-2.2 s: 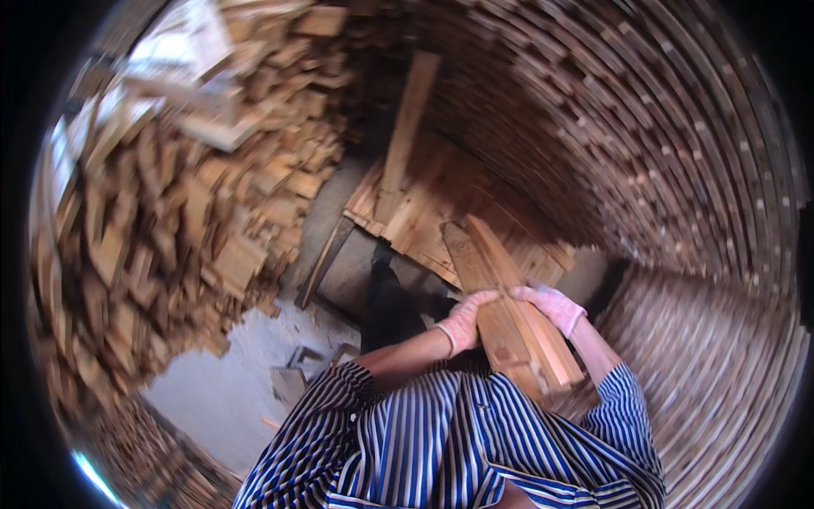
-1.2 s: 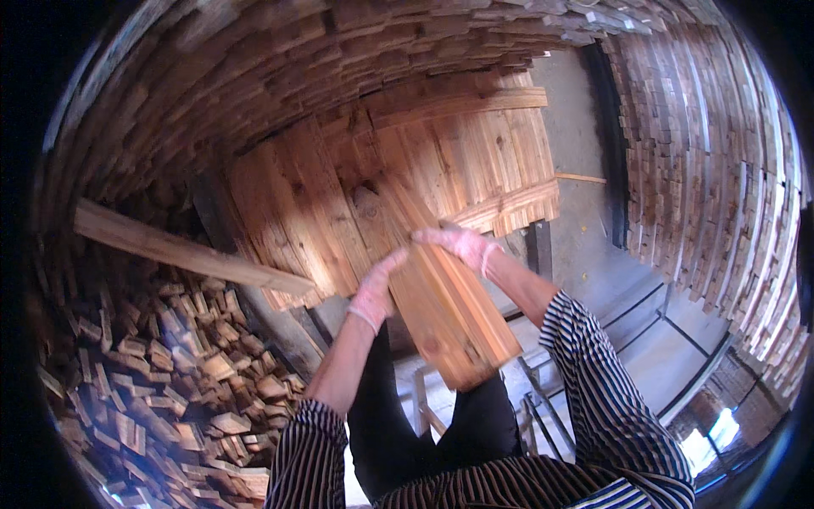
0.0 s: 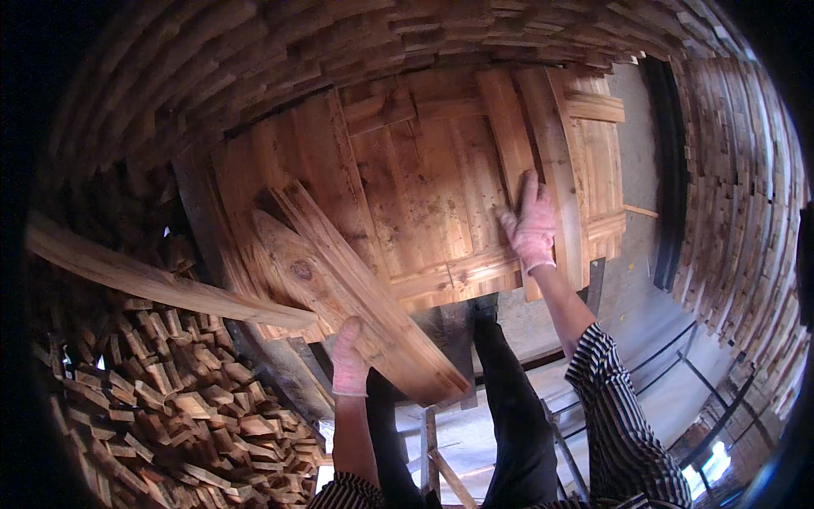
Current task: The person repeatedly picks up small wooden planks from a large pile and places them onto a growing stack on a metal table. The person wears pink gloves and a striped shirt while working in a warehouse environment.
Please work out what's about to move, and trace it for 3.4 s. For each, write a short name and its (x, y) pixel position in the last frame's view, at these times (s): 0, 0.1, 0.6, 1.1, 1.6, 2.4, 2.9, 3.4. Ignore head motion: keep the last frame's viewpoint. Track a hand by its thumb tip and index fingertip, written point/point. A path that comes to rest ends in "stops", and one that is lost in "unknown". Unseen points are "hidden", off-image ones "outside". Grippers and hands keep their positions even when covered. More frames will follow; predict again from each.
bundle of wooden planks: (354, 295) (346, 288) (333, 285) (348, 269) (365, 224) (376, 201) (385, 203) (384, 206)
short wooden plank: (515, 159) (515, 166) (363, 188) hidden hidden hidden hidden hidden
left hand: (352, 325)/(359, 301) (335, 311)/(343, 294) (291, 292)/(320, 273) (329, 277)/(350, 261) (352, 245)/(379, 239) (397, 235)/(411, 224) (420, 224)/(417, 219) (421, 229)/(415, 221)
right hand: (503, 207)/(535, 170) (505, 200)/(535, 163) (367, 248)/(395, 202) (399, 268)/(423, 216) (372, 282)/(389, 227) (472, 209)/(494, 174) (547, 190)/(564, 157) (552, 185)/(570, 160)

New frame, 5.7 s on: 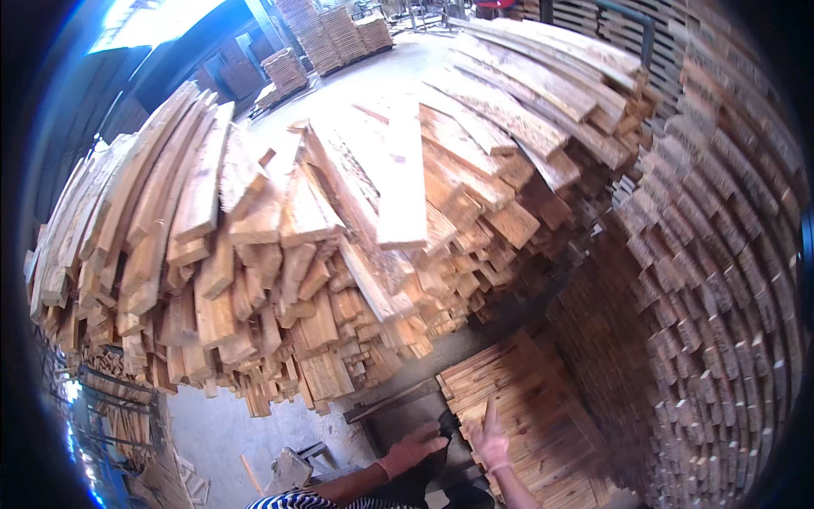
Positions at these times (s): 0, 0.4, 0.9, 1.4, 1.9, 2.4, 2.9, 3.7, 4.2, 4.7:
bundle of wide wooden planks: (172, 172) (172, 172) (172, 172) (172, 164) (210, 142) (249, 240) (393, 329) (508, 442) (534, 451) (520, 441)
left hand: (447, 442)/(439, 427) (410, 388)/(406, 363) (156, 348)/(94, 329) (107, 274)/(94, 280) (124, 204)/(139, 182) (89, 286)/(150, 256) (421, 474)/(411, 420) (513, 444)/(525, 432) (544, 465)/(550, 449) (539, 448)/(529, 434)
right hand: (471, 420)/(499, 396) (391, 241)/(433, 186) (293, 200)/(318, 137) (127, 170)/(177, 123) (150, 139)/(176, 155) (114, 338)/(216, 195) (413, 449)/(435, 346) (525, 460)/(555, 446) (548, 475)/(555, 475) (546, 475)/(563, 485)

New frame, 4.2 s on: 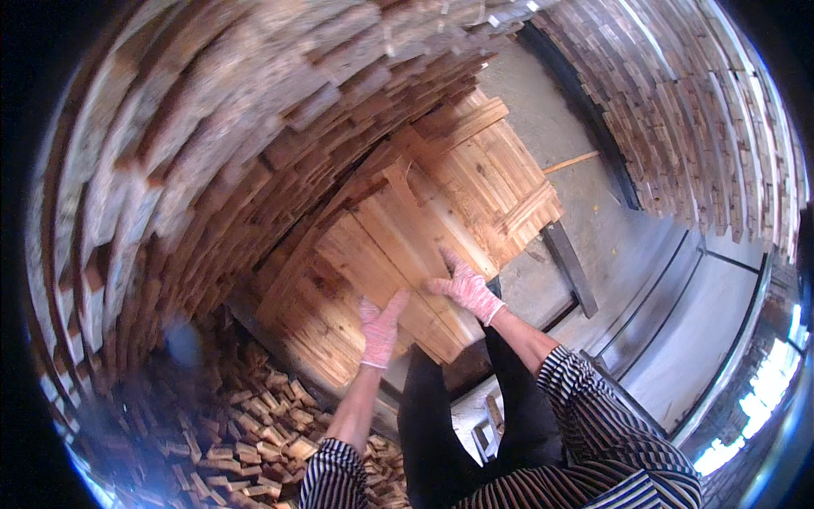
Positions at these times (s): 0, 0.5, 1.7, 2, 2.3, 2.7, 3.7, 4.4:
bundle of wide wooden planks: (404, 261) (422, 240) (400, 272) (410, 268) (409, 267) (422, 261) (475, 214) (389, 244)
left hand: (406, 295)/(383, 275) (401, 252)/(386, 259) (394, 263)/(384, 269) (396, 256)/(387, 261) (393, 262)/(388, 262) (407, 253)/(401, 254) (435, 205)/(432, 204) (373, 274)/(362, 269)
right hand: (423, 284)/(434, 241) (444, 231)/(463, 193) (464, 199)/(473, 167) (440, 235)/(442, 201) (503, 180)/(503, 154) (497, 173)/(495, 149) (506, 153)/(507, 134) (439, 230)/(415, 213)

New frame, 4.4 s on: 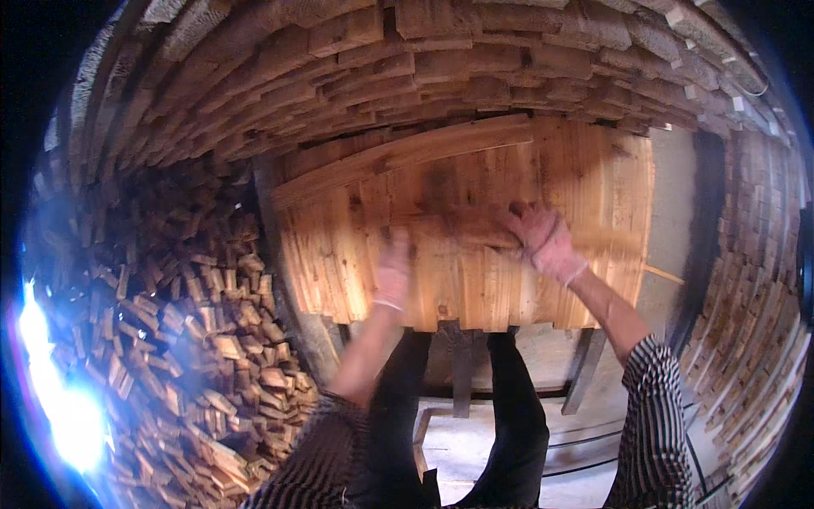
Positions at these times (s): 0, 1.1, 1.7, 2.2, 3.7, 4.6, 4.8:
bundle of wide wooden planks: (464, 229) (520, 155) (556, 162) stops
narrow pale wooden plank: hidden hidden (78, 333) (72, 317) (182, 395) (576, 313) (553, 302)
narrow pale wooden plank: hidden hidden hidden hidden (160, 470) (348, 320) (373, 302)
left hand: (415, 234)/(406, 219) (369, 274)/(352, 243) (383, 467)/(370, 448) (356, 482)/(350, 464) (126, 475)/(123, 449) (378, 337)/(370, 296) (396, 318)/(396, 283)
right hand: (514, 243)/(504, 206) (537, 186)/(537, 146) (373, 415)/(355, 355) unknown

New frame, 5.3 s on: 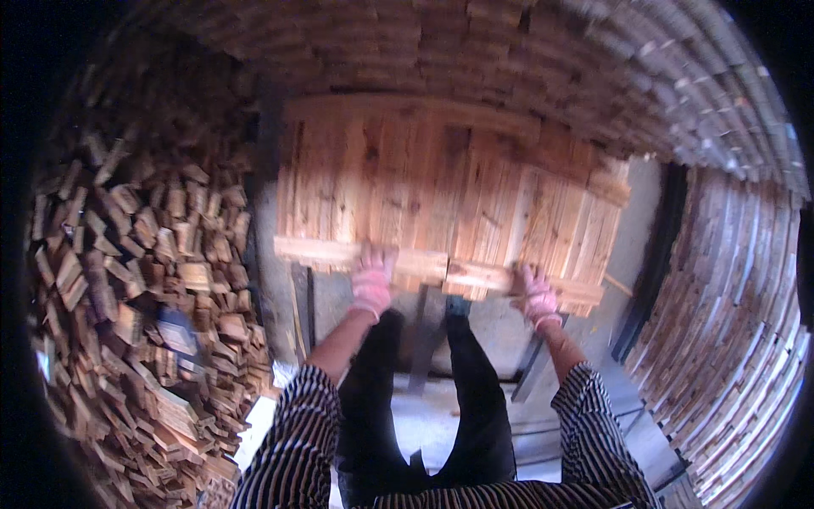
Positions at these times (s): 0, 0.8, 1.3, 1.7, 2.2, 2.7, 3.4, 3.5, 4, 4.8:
narrow pale wooden plank: (361, 257) (339, 246) stops
left hand: (400, 287)/(396, 247) (304, 402)/(269, 369) (245, 411)/(214, 378) (250, 446)/(227, 427) (203, 486)/(185, 475) (166, 497)/(154, 493) outside outside unknown
right hand: (517, 303)/(526, 263) (523, 323)/(561, 266) (408, 241)/(421, 129) (266, 225)/(252, 129) (270, 240)/(273, 148) (226, 400)/(175, 330) unknown

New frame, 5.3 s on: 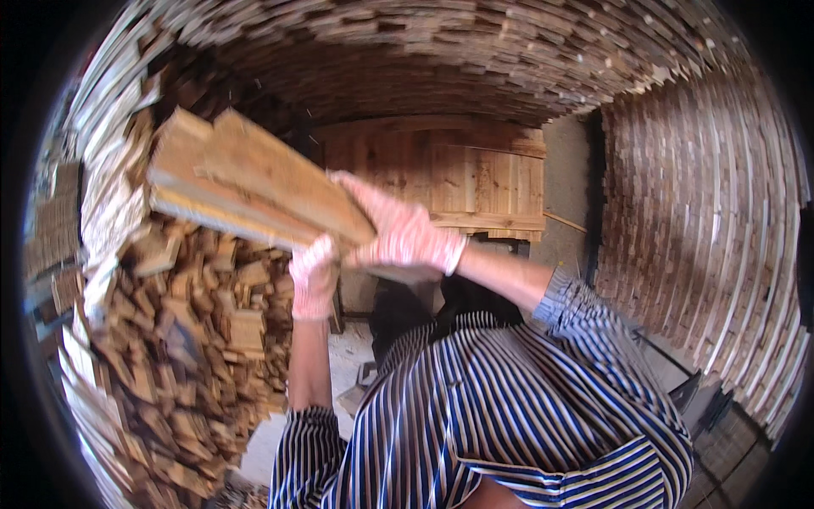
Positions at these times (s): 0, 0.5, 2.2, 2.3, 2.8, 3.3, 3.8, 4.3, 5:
bundle of wooden planks: (280, 197) (395, 209) hidden hidden hidden hidden hidden hidden hidden
left hand: (327, 245)/(315, 218) (383, 192)/(387, 200) outside outside outside unknown
right hand: (341, 277)/(331, 176) (388, 234)/(410, 198) (267, 226)/(256, 183) (198, 269)/(165, 233) unknown

